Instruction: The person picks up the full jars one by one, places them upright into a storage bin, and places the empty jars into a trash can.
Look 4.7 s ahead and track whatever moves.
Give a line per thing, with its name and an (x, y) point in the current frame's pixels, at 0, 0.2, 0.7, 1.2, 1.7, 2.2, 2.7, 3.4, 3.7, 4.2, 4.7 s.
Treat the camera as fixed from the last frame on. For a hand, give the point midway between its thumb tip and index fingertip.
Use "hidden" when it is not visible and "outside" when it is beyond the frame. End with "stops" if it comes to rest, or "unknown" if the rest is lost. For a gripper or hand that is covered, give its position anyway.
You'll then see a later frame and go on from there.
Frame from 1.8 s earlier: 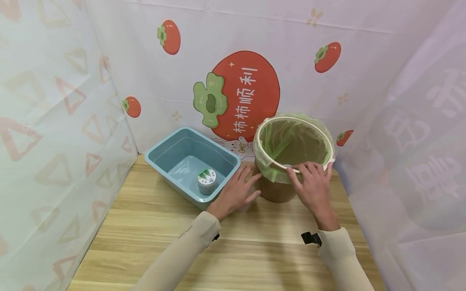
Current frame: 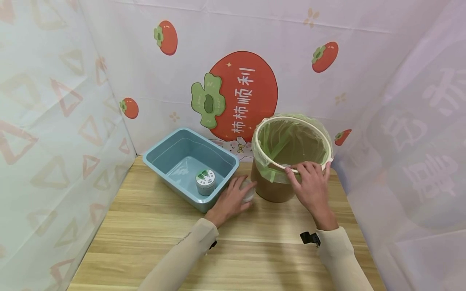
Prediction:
empty translucent plastic jar: (246, 192) (247, 191) (249, 186) (251, 177) (255, 163) (269, 148) (281, 139) (287, 135) (288, 138) hidden hidden
left hand: (255, 193) (256, 192) (258, 187) (261, 179) (265, 164) (280, 148) (293, 140) (298, 135) (298, 139) (295, 142) (291, 145)

